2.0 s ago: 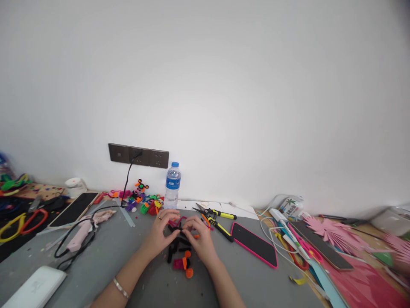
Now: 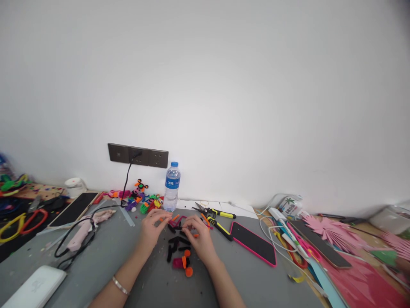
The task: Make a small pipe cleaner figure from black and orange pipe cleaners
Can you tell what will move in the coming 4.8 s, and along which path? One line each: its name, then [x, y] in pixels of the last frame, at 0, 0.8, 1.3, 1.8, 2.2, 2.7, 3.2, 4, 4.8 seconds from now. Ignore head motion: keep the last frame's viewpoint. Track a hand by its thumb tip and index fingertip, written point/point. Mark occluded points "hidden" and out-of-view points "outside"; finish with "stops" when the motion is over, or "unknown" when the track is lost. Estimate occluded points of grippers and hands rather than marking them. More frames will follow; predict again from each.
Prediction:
left hand: [169, 216]/[171, 218] [163, 212]/[164, 211] [175, 225]/[177, 225] stops
right hand: [185, 228]/[183, 231] [185, 228]/[184, 230] [186, 226]/[185, 230] [184, 229]/[182, 226] [184, 229]/[180, 225] [185, 229]/[182, 217] [184, 228]/[180, 227] [185, 228]/[181, 228] [187, 224]/[188, 228]

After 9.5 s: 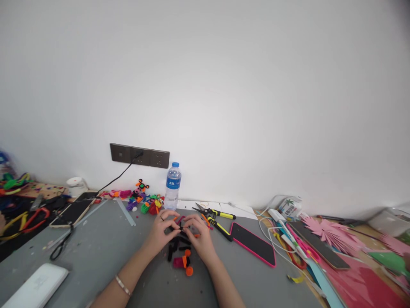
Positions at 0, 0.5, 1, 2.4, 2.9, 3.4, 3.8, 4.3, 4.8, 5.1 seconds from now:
short black pipe cleaner piece: [181, 228] [182, 227] [182, 227] [189, 221] [189, 217] [185, 221] [184, 220] [187, 220] [191, 220] [191, 222]
left hand: [177, 227]/[177, 231] [176, 226]/[177, 229] [177, 226]/[177, 229] [183, 228]/[190, 226] unknown
right hand: [185, 228]/[184, 231] [188, 225]/[186, 225] [186, 227]/[184, 228] [193, 223]/[193, 226] [195, 220]/[194, 223] [192, 222]/[191, 225] [189, 222]/[188, 225] [194, 222]/[191, 223] [199, 221]/[196, 222] [199, 224]/[195, 224]

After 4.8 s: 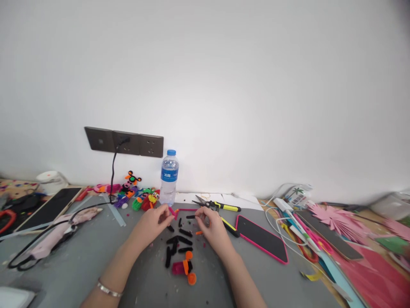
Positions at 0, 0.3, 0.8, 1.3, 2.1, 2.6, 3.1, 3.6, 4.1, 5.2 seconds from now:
short black pipe cleaner piece: [191, 217] [190, 220] [189, 221] [192, 226] [192, 226] [192, 226] hidden hidden hidden hidden
short black pipe cleaner piece: [170, 228] [170, 227] [159, 205] [179, 218] [180, 222] [179, 223] [179, 222] [180, 223] [184, 225] [179, 223]
partly coiled magenta pipe cleaner: [174, 212] [175, 221] [175, 221] hidden hidden hidden hidden hidden hidden hidden
left hand: [173, 215]/[170, 222] [168, 229]/[174, 229] [159, 206]/[163, 205] [178, 215]/[180, 216] [178, 219]/[180, 220] [180, 223]/[179, 224] [179, 223]/[179, 223] [179, 224]/[180, 225] [180, 224]/[182, 225] [175, 222]/[177, 221]
right hand: [199, 218]/[197, 219] [200, 221]/[196, 221] [199, 222]/[194, 222] [212, 207]/[211, 216] [219, 205]/[225, 222] [234, 220]/[236, 206] [249, 238]/[246, 215] [239, 209]/[242, 203] [190, 226]/[186, 227] [203, 234]/[189, 247]

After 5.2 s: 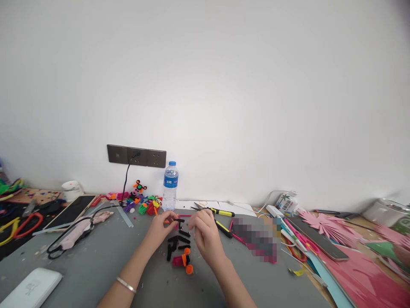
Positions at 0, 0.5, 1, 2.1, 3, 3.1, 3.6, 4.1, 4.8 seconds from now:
short black pipe cleaner piece: [179, 221] [179, 220] [179, 221] [182, 223] [185, 223] [186, 225] [195, 235] [186, 221] [187, 221]
left hand: [176, 220]/[177, 221] [175, 221]/[176, 222] [175, 222]/[177, 222] [178, 223]/[181, 223] [180, 222]/[180, 225] [182, 224]/[184, 228] [191, 232]/[190, 236] [180, 219]/[180, 223] [179, 220]/[180, 224]

